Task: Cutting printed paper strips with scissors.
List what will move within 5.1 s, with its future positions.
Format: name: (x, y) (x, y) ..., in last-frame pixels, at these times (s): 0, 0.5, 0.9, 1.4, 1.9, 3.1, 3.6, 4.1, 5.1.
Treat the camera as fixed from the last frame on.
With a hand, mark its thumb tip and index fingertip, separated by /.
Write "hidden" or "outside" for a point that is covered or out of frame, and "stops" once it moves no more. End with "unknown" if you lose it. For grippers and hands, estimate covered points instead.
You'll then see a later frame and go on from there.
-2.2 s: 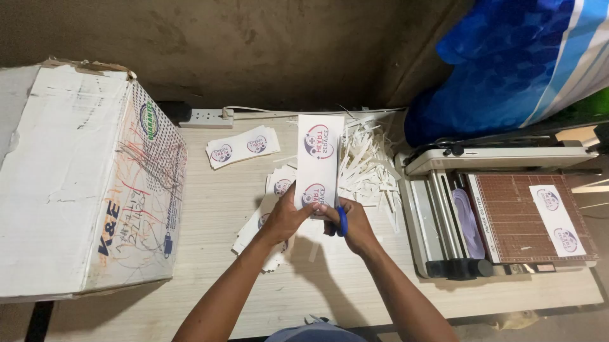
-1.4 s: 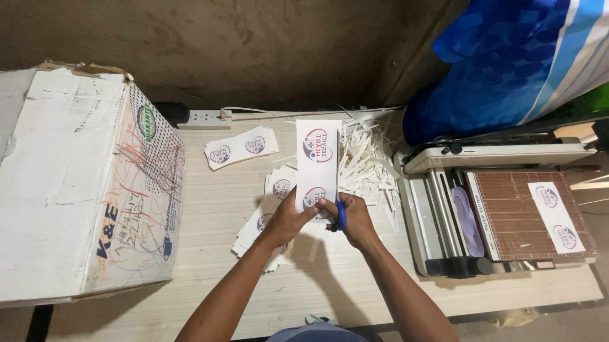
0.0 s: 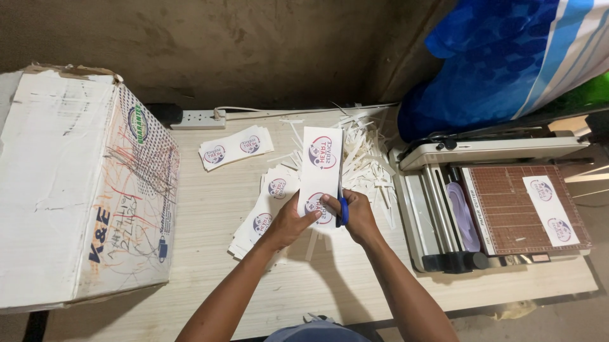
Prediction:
blue-handled scissors: (342, 192) (384, 161) (370, 172) (321, 203) (311, 206) (326, 201) (355, 185) (349, 182) (316, 209)
paper strip with two logos: (321, 177) (328, 203) (304, 182) (256, 177) (259, 173) (280, 176) (283, 173) (310, 166) (286, 138)
left hand: (322, 213)/(319, 193) (310, 232)/(304, 204) (282, 202)/(287, 191) (291, 178)/(290, 176) (294, 173)/(291, 169) (314, 183)/(313, 179) (314, 199)/(317, 177) (315, 195)/(308, 184) (295, 168)/(292, 154)
right hand: (323, 196)/(324, 200) (355, 176)/(359, 176) (343, 188)/(346, 194) (308, 224)/(309, 222) (298, 227)/(303, 229) (311, 216)/(318, 225) (336, 198)/(333, 198) (327, 197)/(331, 197) (304, 229)/(309, 233)

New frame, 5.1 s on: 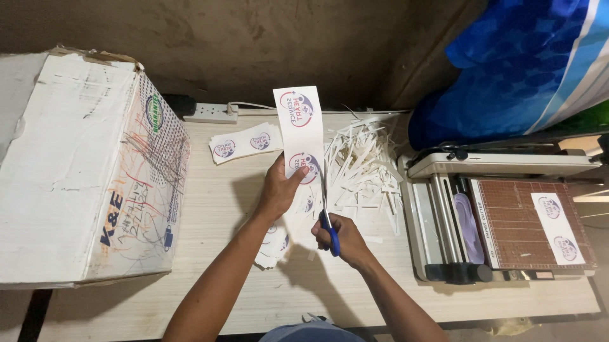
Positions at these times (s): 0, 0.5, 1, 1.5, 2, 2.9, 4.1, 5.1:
blue-handled scissors: (325, 209) (325, 209) (329, 203) (330, 201) (337, 199) (343, 197) (386, 174) (345, 218)
paper strip with two logos: (302, 137) (301, 135) (313, 144) (315, 146) (321, 156) (327, 163) (336, 209) (266, 180)
left hand: (308, 167)/(305, 153) (309, 166)/(308, 153) (314, 176)/(311, 159) (316, 178)/(312, 160) (320, 186)/(318, 169) (324, 194)/(324, 177) (324, 235)/(322, 214) (236, 194)/(236, 191)
right hand: (312, 228)/(316, 233) (311, 225)/(318, 233) (313, 219)/(319, 225) (314, 214)/(320, 221) (320, 207)/(323, 214) (325, 199)/(324, 207) (360, 185)/(361, 185) (333, 233)/(343, 235)

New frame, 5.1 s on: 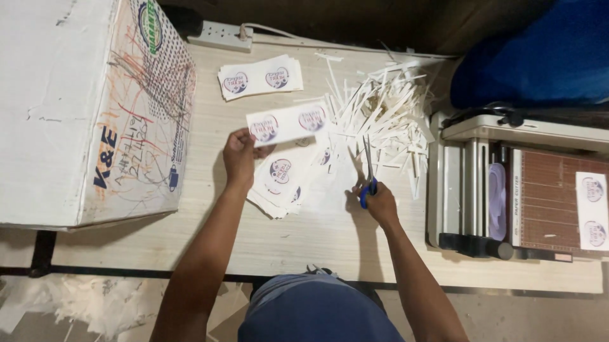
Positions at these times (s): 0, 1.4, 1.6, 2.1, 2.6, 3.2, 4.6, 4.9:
blue-handled scissors: (370, 175) (366, 177) (366, 177) (365, 177) (366, 175) (373, 175) (343, 174) (349, 174)
paper strip with two logos: (287, 123) (261, 80) stops
paper strip with two logos: (290, 156) (290, 156) (290, 156) (290, 156) (296, 153) (301, 140) (281, 128) (296, 105)
left hand: (252, 136)/(253, 133) (310, 164)/(295, 142) (307, 163)/(295, 144) (363, 156)/(358, 130) (295, 166)/(277, 147) (295, 151)/(288, 146) (320, 141)/(315, 143) (297, 132)/(294, 111)
right hand: (355, 189)/(364, 192) (353, 190)/(368, 200) (353, 190)/(368, 200) (355, 192)/(368, 199) (356, 190)/(370, 199) (355, 184)/(361, 189) (327, 192)/(329, 190) (332, 186)/(332, 192)

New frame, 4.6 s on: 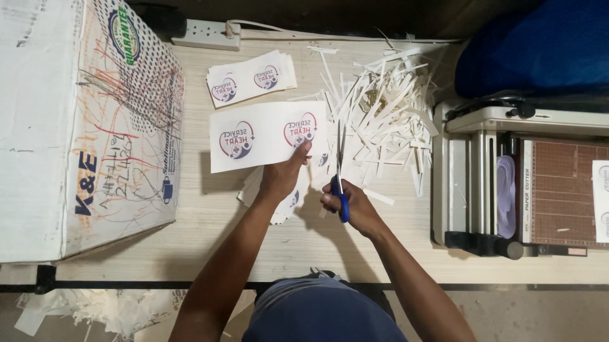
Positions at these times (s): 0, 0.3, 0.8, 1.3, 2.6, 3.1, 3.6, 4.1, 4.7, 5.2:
blue-handled scissors: (339, 176) (345, 175) (329, 183) (330, 174) (344, 170) (355, 169) (384, 158) (382, 149) (383, 145) (334, 176)
paper strip with two logos: (268, 135) (285, 108) (255, 124) (268, 131) (289, 133) (304, 138) (313, 140) (324, 169) (309, 146) (279, 121)
left hand: (311, 145)/(308, 145) (288, 134)/(285, 112) (301, 129)/(301, 125) (315, 138)/(312, 130) (334, 141)/(332, 139) (346, 149)/(346, 143) (336, 175)/(336, 163) (318, 173)/(323, 160) (335, 174)/(335, 163) (318, 134)/(317, 127)
right hand: (322, 196)/(325, 192) (327, 189)/(328, 194) (314, 208)/(319, 202) (313, 198)/(317, 194) (327, 188)/(333, 195) (337, 183)/(344, 192) (362, 170)/(360, 173) (360, 160)/(361, 156) (356, 156)/(358, 157) (317, 201)/(321, 198)

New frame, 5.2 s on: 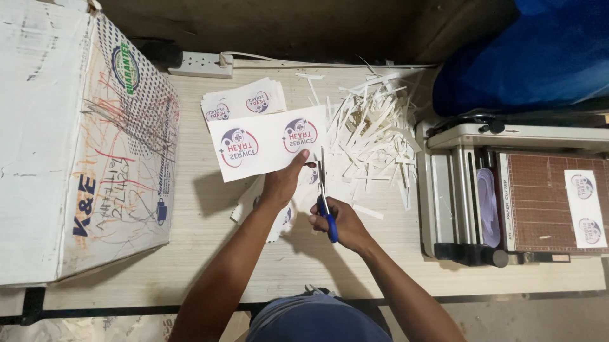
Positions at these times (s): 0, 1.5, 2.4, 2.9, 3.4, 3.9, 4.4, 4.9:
blue-handled scissors: (324, 193) (336, 179) (340, 179) (359, 170) (342, 178) (324, 187) stops
paper strip with two logos: (269, 143) (289, 152) (294, 149) (322, 159) (304, 120) (297, 109) stops
left hand: (306, 153)/(305, 148) (323, 166)/(322, 159) (327, 166)/(325, 159) (314, 186)/(315, 182) (305, 158)/(302, 149) (301, 147)/(300, 134) (304, 147)/(303, 133) (304, 146)/(301, 129)
right hand: (308, 217)/(313, 214) (319, 193)/(325, 202) (325, 193)/(329, 200) (339, 186)/(344, 185) (324, 197)/(327, 198) (311, 210)/(314, 211) (312, 207)/(316, 209) (313, 203)/(320, 210)

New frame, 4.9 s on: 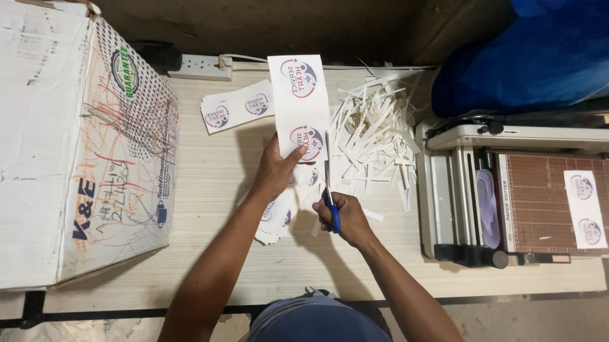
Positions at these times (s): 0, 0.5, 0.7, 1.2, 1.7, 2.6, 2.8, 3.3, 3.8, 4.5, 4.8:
blue-handled scissors: (328, 186) (330, 182) (333, 179) (333, 179) (342, 179) (351, 166) (352, 166) (365, 154) (382, 159) (362, 170) (341, 183)
paper strip with two logos: (301, 109) (306, 114) (311, 121) (312, 123) (319, 139) (327, 149) (329, 148) (331, 161) (321, 184) (323, 159) (298, 133)
left hand: (305, 147)/(302, 130) (309, 154)/(306, 139) (312, 160)/(311, 142) (313, 161)/(312, 145) (318, 174)/(318, 159) (326, 185)/(326, 169) (327, 185)/(327, 168) (323, 195)/(322, 178) (288, 176)/(288, 165) (322, 188)/(320, 170) (304, 169)/(300, 158)
right hand: (314, 204)/(321, 211) (314, 201)/(322, 208) (318, 197)/(324, 204) (317, 195)/(325, 204) (323, 189)/(325, 195) (330, 175)/(329, 173) (331, 174)/(330, 174) (346, 170)/(346, 175) (354, 186)/(360, 185) (335, 185)/(343, 187) (323, 203)/(325, 201)

